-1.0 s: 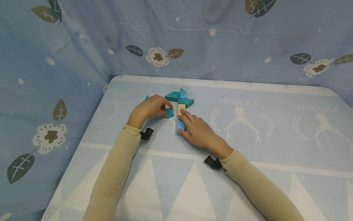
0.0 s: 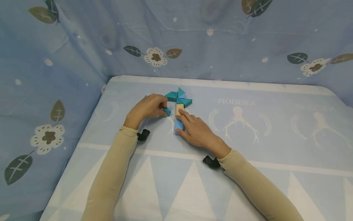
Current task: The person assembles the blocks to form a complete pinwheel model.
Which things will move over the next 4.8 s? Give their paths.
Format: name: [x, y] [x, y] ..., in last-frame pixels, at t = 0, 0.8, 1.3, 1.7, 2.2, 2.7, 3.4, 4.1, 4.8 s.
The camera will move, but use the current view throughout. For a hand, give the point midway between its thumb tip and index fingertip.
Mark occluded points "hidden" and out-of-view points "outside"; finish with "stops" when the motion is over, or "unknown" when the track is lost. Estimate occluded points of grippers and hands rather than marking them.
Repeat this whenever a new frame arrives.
teal triangular block: [168, 112] [165, 109] [168, 107] [169, 106] [170, 104] stops

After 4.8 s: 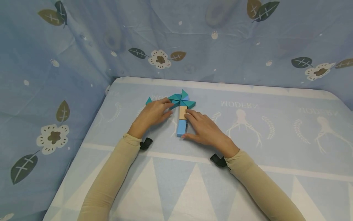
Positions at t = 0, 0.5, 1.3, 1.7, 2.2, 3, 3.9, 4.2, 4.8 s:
teal triangular block: [149, 101] [149, 101] [149, 101] [149, 101] [149, 101] [150, 104] [157, 110] [159, 112] [166, 116]
left hand: [172, 109] [173, 109] [173, 109] [173, 109] [172, 108] [149, 101] [154, 109] [155, 111] [163, 115]

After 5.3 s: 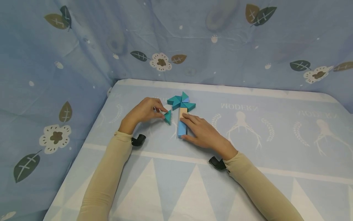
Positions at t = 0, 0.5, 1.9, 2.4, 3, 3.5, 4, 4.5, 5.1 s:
teal triangular block: [168, 117] [172, 116] [177, 115] [177, 115] [178, 114] [178, 113] stops
left hand: [165, 116] [167, 115] [174, 121] [174, 122] [175, 120] stops

